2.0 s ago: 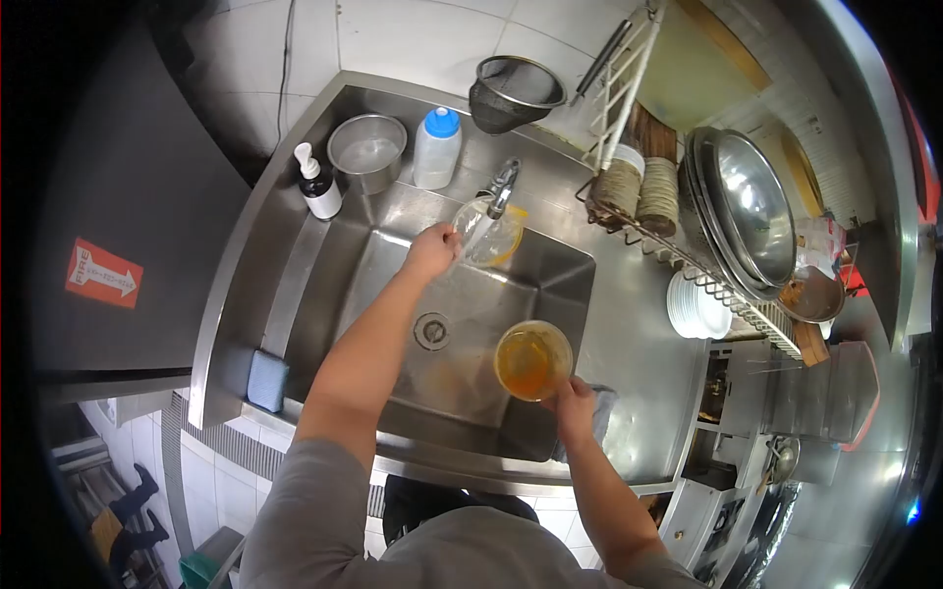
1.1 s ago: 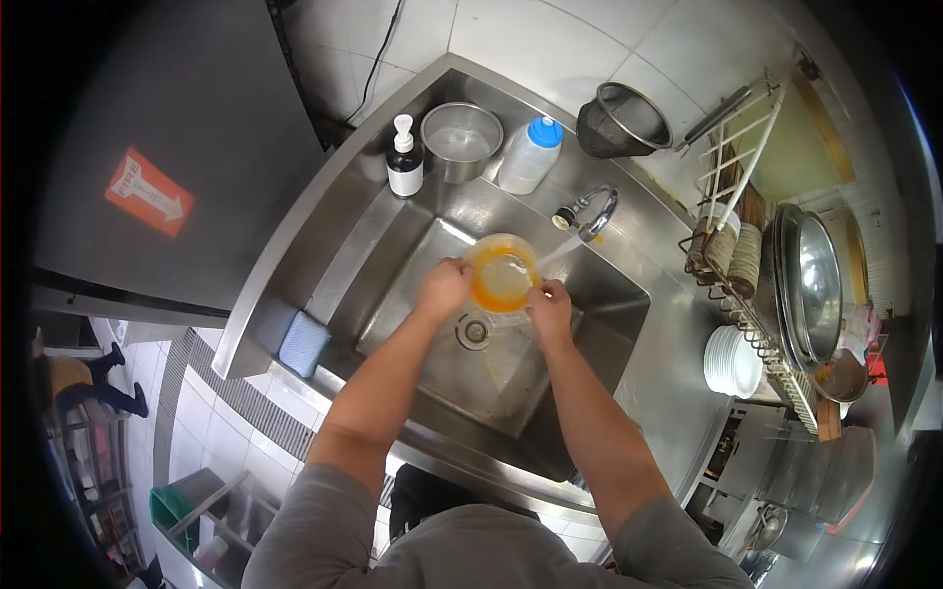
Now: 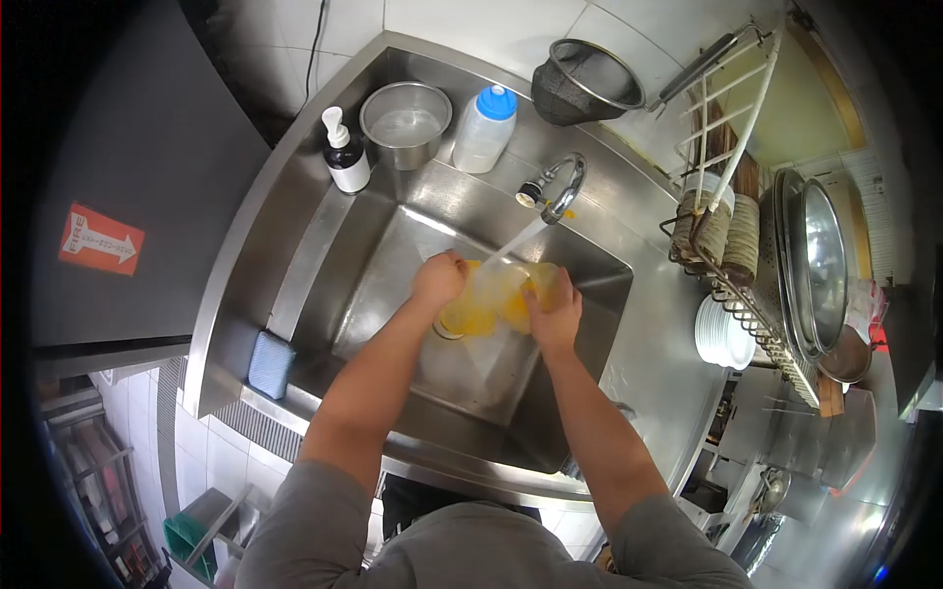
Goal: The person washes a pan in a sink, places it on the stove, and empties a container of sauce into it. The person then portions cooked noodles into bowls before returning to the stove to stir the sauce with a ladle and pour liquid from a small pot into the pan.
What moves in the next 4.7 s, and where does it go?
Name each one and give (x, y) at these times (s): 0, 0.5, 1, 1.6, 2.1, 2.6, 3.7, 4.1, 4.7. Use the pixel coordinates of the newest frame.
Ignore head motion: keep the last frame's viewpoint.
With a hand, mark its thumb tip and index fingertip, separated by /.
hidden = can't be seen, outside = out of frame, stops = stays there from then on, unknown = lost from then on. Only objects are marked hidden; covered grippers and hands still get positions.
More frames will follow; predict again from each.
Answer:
clear round plastic container: (528, 296) (530, 297) (464, 274) (483, 270) (515, 303) (560, 292) (517, 283) (561, 323) (552, 406)
clear round plastic lid: (474, 294) (481, 246) (445, 308) (446, 275) (447, 248) hidden (492, 271) (590, 292) (588, 357)
left hand: (462, 264)/(459, 259) (476, 258)/(479, 248) (439, 280)/(431, 280) (461, 267)/(453, 277) (431, 249)/(431, 224) (492, 259)/(490, 249) (485, 266)/(489, 241) (529, 233)/(546, 195) (522, 346)/(535, 291)
right hand: (529, 289)/(567, 266) (554, 293)/(550, 290) (476, 255)/(490, 257) (504, 271)/(511, 248) (526, 306)/(541, 268) (579, 295)/(599, 285) (531, 295)/(547, 251) (589, 344)/(590, 312) (588, 408)/(594, 405)

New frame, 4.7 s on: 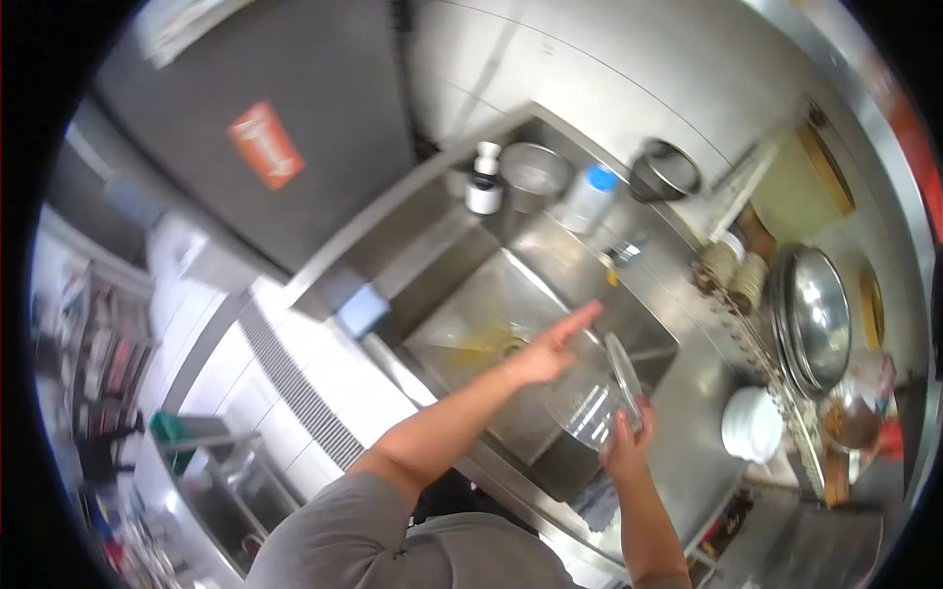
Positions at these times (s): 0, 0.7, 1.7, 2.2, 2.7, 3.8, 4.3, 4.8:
clear round plastic container: (584, 409) (414, 528) outside outside outside hidden hidden hidden
left hand: (574, 353)/(596, 309) (389, 572)/(358, 525) outside outside outside (183, 508)/(189, 522) (108, 431)/(107, 439) (144, 412)/(153, 420)
right hand: (612, 423)/(618, 412) (443, 530)/(418, 495) (296, 562)/(288, 540) (331, 458)/(329, 439) (233, 401)/(236, 392) (116, 381)/(115, 375) (174, 298)/(180, 293) (158, 297)/(162, 294)

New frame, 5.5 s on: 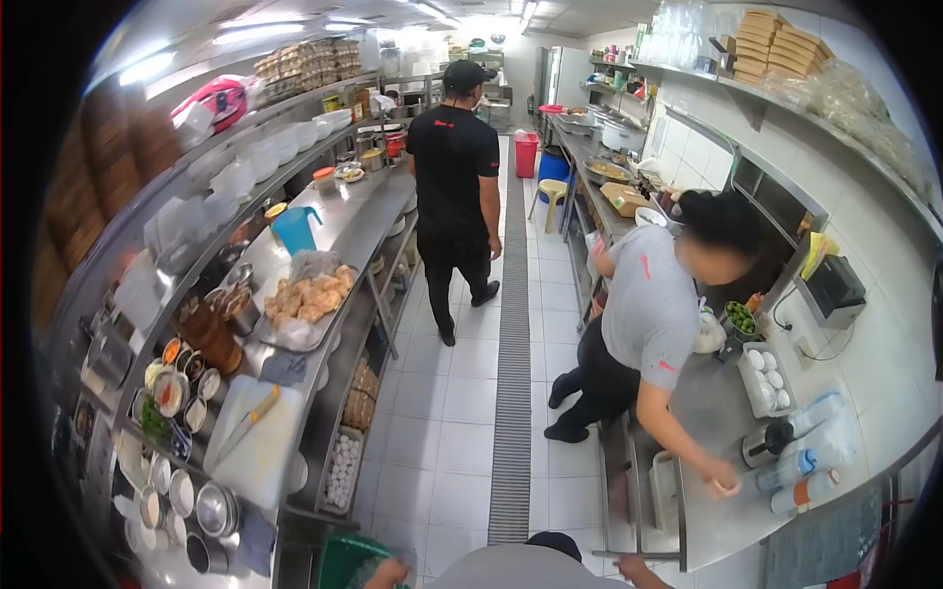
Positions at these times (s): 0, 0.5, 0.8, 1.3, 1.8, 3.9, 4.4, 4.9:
white square bowl: hidden hidden hidden hidden hidden (525, 230) (563, 219) (560, 197)
left hand: (409, 561)/(401, 556) (409, 397)/(401, 393) (321, 283)/(317, 281) (225, 186)/(216, 181) (211, 177)/(204, 172) (411, 202)/(409, 201) (516, 179)/(516, 177) (522, 172)/(522, 170)
right hand: (610, 564)/(614, 562) (560, 463)/(562, 465) (515, 346)/(517, 342) (480, 335)/(485, 336) (462, 290)/(467, 290) (531, 230)/(533, 232) (568, 220)/(572, 223) (571, 196)/(568, 202)

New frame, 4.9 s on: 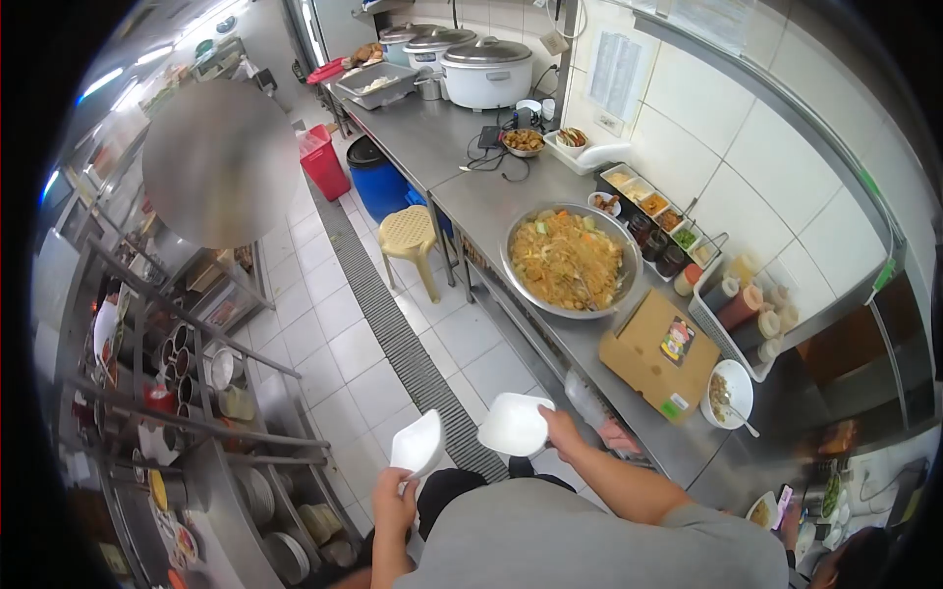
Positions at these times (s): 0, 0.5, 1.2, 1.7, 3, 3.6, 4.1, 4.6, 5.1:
white square bowl: (516, 424) (437, 256) (510, 190) (513, 163) stops
white square bowl: (418, 445) (361, 299) (470, 222) (489, 205) stops
large steel bowl of noodles: (570, 261) (570, 261) (570, 261) (570, 261) (570, 259) (569, 262) (570, 256) (544, 190) (476, 143)
metal tongs: (579, 284) (579, 284) (579, 284) (579, 282) (540, 269) (554, 246) (586, 281) (589, 194) (508, 152)
left hand: (416, 480)/(409, 475) (352, 326)/(347, 321) (448, 235)/(450, 232) (496, 229)/(505, 226) (513, 234)/(507, 237) (532, 221)/(526, 223) (528, 220)/(538, 215) (494, 169)/(502, 160) (428, 140)/(429, 132)
right hand: (539, 407)/(534, 414) (459, 263)/(458, 261) (508, 201)/(513, 206) (577, 302)/(595, 293) (542, 280)/(553, 280) (557, 263)/(568, 270) (577, 295)/(581, 305) (589, 212)/(605, 211) (506, 179)/(509, 184)

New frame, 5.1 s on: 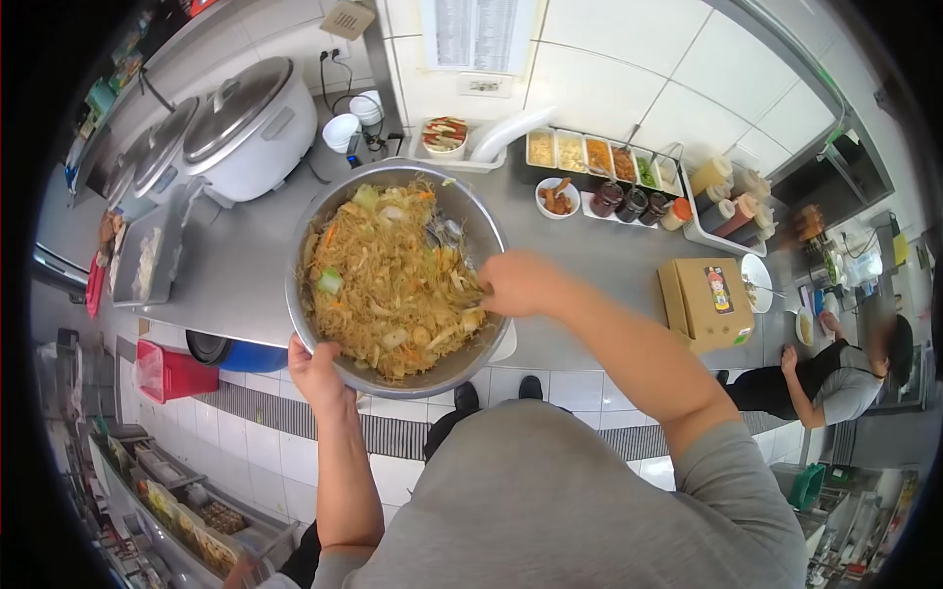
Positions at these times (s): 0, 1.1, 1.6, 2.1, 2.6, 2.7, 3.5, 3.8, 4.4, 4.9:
large steel bowl of noodles: (399, 277) (363, 261) (365, 250) (365, 244) (370, 235) (366, 231) (363, 191) (361, 191) (358, 187) (364, 183)
metal tongs: (460, 253) (463, 303) (462, 294) (461, 286) (504, 319) (509, 317) (450, 232) (448, 194) (455, 233) (454, 224)
left hand: (334, 339)/(321, 327) (311, 321)/(298, 327) (313, 311)/(299, 317) (312, 305)/(296, 310) (313, 294)/(297, 299) (308, 291)/(293, 295) (308, 251)/(293, 259) (307, 252)/(293, 260) (308, 244)/(294, 253) (309, 239)/(295, 246)
right hand: (498, 297)/(500, 295) (491, 304)/(497, 297) (456, 312)/(465, 307) (488, 299)/(492, 290) (532, 329)/(531, 315) (533, 326)/(532, 309) (467, 238)/(475, 234) (462, 205)/(471, 200) (472, 239)/(477, 234) (439, 247)/(446, 238)

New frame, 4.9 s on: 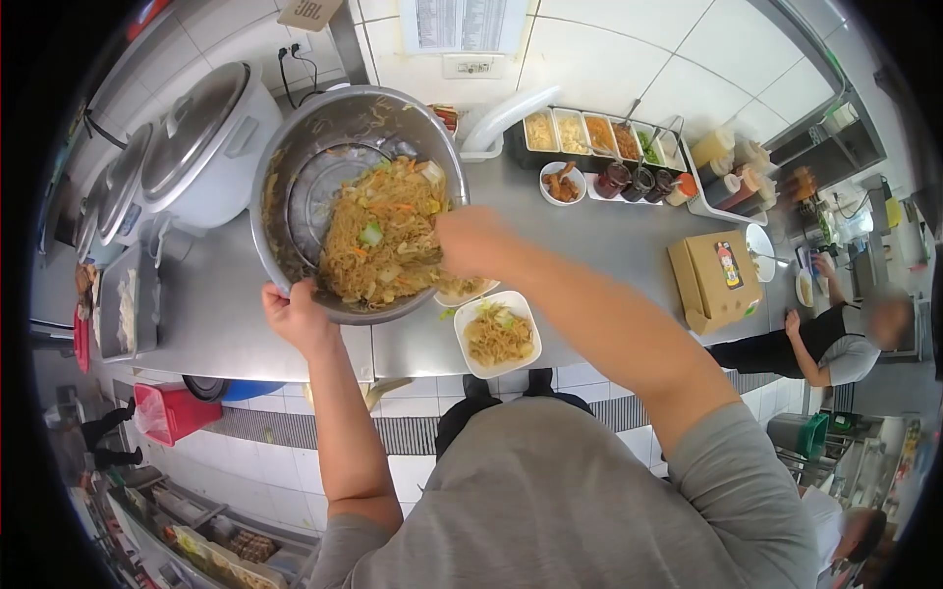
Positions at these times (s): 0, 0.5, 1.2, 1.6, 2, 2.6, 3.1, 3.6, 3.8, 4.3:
large steel bowl of noodles: (361, 205) (349, 201) (349, 200) (341, 213) (374, 230) (401, 234) (396, 252) (594, 255) (635, 269) (634, 275)
metal tongs: (470, 235) (465, 225) (497, 264) (506, 267) (435, 309) (527, 340) (549, 320) (710, 284) (682, 307) (671, 307)
left hand: (305, 275)/(289, 287) (298, 272)/(284, 284) (295, 272)/(282, 280) (284, 286)/(272, 291) (311, 307)/(295, 315) (335, 302)/(318, 310) (332, 344)/(320, 321) (534, 314)/(523, 305) (580, 303)/(568, 289) (588, 314)/(579, 310)
right hand: (453, 260)/(458, 249) (488, 238)/(493, 225) (514, 270)/(513, 256) (522, 283)/(519, 260) (457, 317)/(466, 303) (549, 356)/(546, 336) (580, 345)/(580, 325) (722, 319)/(728, 300) (702, 322)/(708, 299) (684, 324)/(692, 303)

